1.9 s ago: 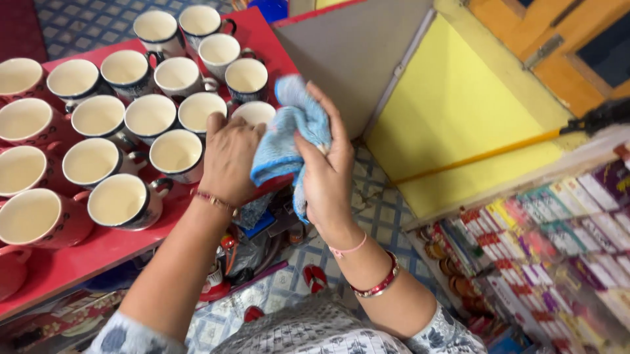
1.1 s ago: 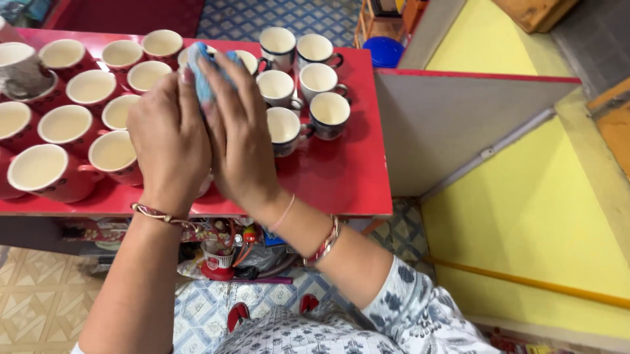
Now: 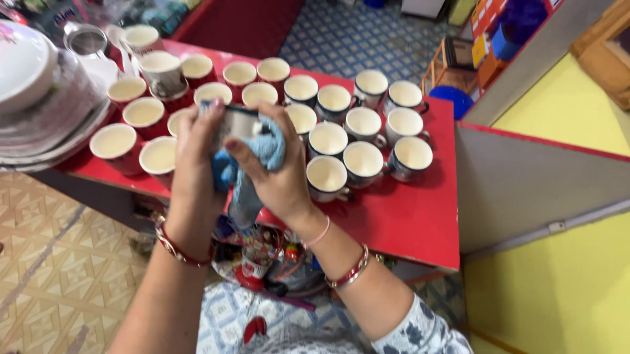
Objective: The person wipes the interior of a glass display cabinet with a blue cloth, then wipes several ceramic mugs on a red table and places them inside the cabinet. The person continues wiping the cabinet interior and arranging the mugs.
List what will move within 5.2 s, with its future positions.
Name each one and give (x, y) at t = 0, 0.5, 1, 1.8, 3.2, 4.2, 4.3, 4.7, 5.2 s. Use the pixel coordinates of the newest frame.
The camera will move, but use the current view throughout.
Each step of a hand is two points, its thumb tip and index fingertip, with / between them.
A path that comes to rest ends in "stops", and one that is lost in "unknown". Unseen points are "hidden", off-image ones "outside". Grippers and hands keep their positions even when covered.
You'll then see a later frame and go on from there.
blue cloth: (251, 167) (263, 137) (226, 202) (120, 172) (46, 130) outside outside (27, 33) (33, 29)
white mug with blue pattern: (234, 128) (192, 133) (228, 152) (112, 94) (48, 69) outside outside (1, 58) outside
left hand: (209, 110)/(214, 107) (150, 110)/(183, 108) (216, 111)/(231, 120) (91, 67)/(118, 61) outside/(30, 29) outside/(4, 50) outside/(3, 53) outside/(6, 44) outside
right hand: (223, 142)/(248, 110) (254, 117)/(291, 113) (207, 182)/(218, 145) (122, 133)/(131, 95) (19, 50)/(51, 58) outside outside (24, 6)/(19, 4) (27, 8)/(39, 4)

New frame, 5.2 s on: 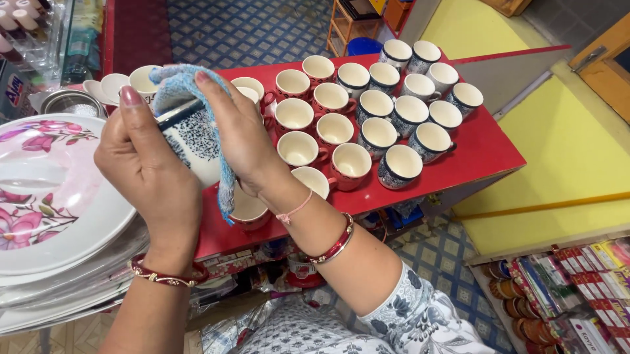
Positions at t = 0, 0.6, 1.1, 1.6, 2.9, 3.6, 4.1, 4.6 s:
blue cloth: (197, 103) (245, 90) (174, 159) (196, 169) (213, 130) (162, 162) (89, 192) (75, 282)
white mug with blue pattern: (192, 143) (184, 132) (149, 126) (172, 131) (160, 158) (124, 149) (42, 173) outside
left hand: (127, 101)/(176, 132) (187, 114)/(161, 110) (71, 84)/(150, 98) (117, 82)/(170, 97) (126, 142)/(146, 113) (3, 133)/(101, 130) outside outside
right hand: (208, 78)/(182, 72) (267, 70)/(246, 61) (155, 170)/(160, 127) (152, 162)/(162, 123) (214, 87)/(196, 91) (146, 93)/(123, 67) (98, 143)/(68, 112) (27, 173)/outside

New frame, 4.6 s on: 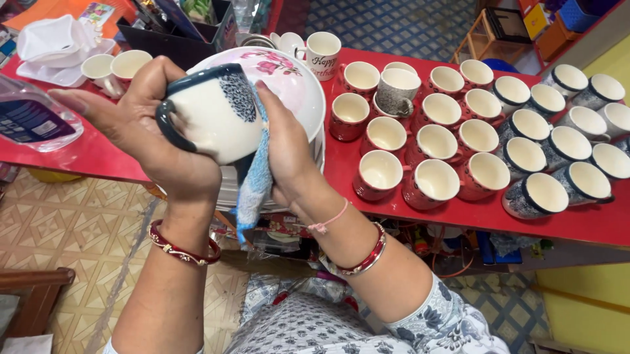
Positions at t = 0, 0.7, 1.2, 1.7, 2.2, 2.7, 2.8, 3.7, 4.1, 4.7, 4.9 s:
blue cloth: (256, 177) (210, 198) outside outside outside outside outside hidden hidden hidden hidden
white mug with blue pattern: (217, 113) (158, 166) (19, 339) outside outside outside outside hidden hidden hidden hidden
left hand: (116, 109)/(105, 81) (42, 213)/(9, 150) outside outside unknown
right hand: (266, 82)/(230, 79) (203, 113)/(161, 99) (110, 280)/(95, 320) outside outside unknown

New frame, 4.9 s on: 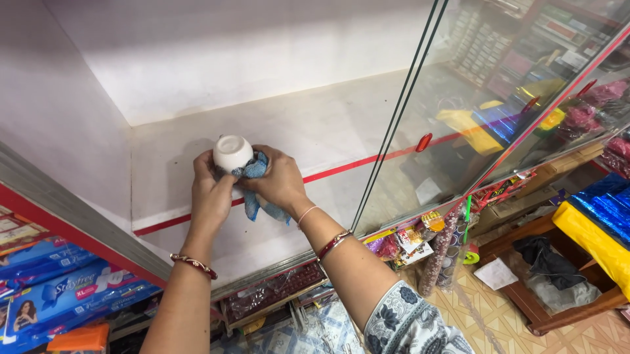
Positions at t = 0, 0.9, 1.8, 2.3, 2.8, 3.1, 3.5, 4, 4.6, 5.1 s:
blue cloth: (255, 172) (257, 177) (257, 175) (258, 175) (272, 178) (286, 179) (304, 173) (304, 167) (304, 167) (315, 174)
white mug with blue pattern: (233, 156) (222, 161) (230, 165) (226, 166) (246, 153) (273, 139) (292, 131) (308, 124) (310, 123) (319, 125)
left hand: (231, 174)/(215, 151) (239, 172)/(199, 150) (245, 178)/(213, 153) (241, 176)/(200, 151) (256, 165)/(227, 141) (281, 153)/(255, 128) (300, 145)/(273, 120) (315, 137)/(291, 113) (314, 138)/(289, 118) (313, 137)/(282, 112)
right hand: (241, 183)/(250, 150) (243, 180)/(252, 157) (245, 190)/(249, 152) (245, 186)/(255, 163) (279, 189)/(271, 164) (296, 189)/(289, 167) (315, 180)/(311, 153) (313, 178)/(313, 149) (310, 175)/(317, 142) (322, 184)/(324, 151)

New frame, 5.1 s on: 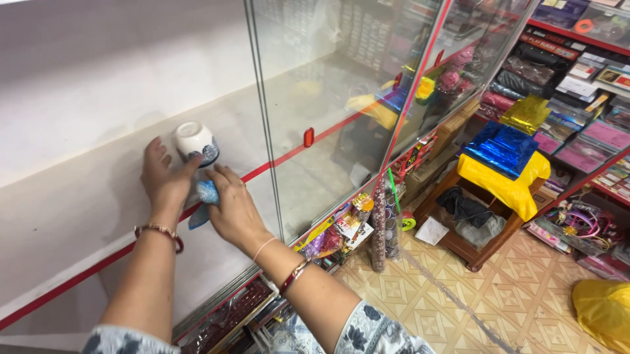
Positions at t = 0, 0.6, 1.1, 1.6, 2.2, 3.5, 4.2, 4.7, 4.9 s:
blue cloth: (205, 195) (311, 166) (403, 176) (558, 303) hidden hidden hidden hidden hidden
left hand: (201, 156)/(158, 138) (283, 178)/(289, 179) (395, 157)/(392, 162) (556, 283)/(567, 277) unknown
right hand: (216, 203)/(209, 169) (291, 166)/(323, 158) (401, 174)/(411, 173) (557, 300)/(602, 307) unknown

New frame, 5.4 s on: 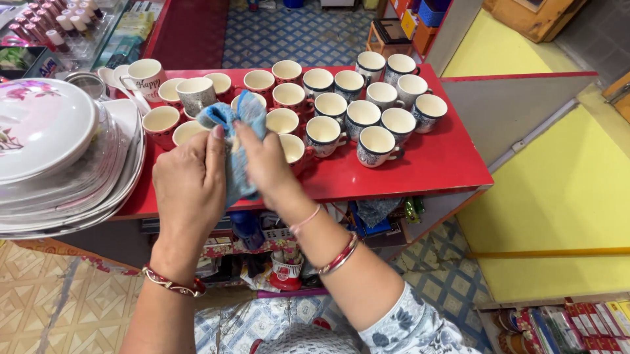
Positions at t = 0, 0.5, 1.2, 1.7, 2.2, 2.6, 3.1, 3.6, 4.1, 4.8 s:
blue cloth: (237, 138) (148, 190) outside hidden hidden hidden hidden hidden hidden hidden
white mug with blue pattern: (222, 162) (87, 201) outside hidden hidden hidden hidden hidden hidden hidden
left hand: (219, 128)/(216, 156) (104, 174)/(85, 177) outside unknown
right hand: (235, 123)/(225, 132) (119, 151)/(126, 136) outside unknown

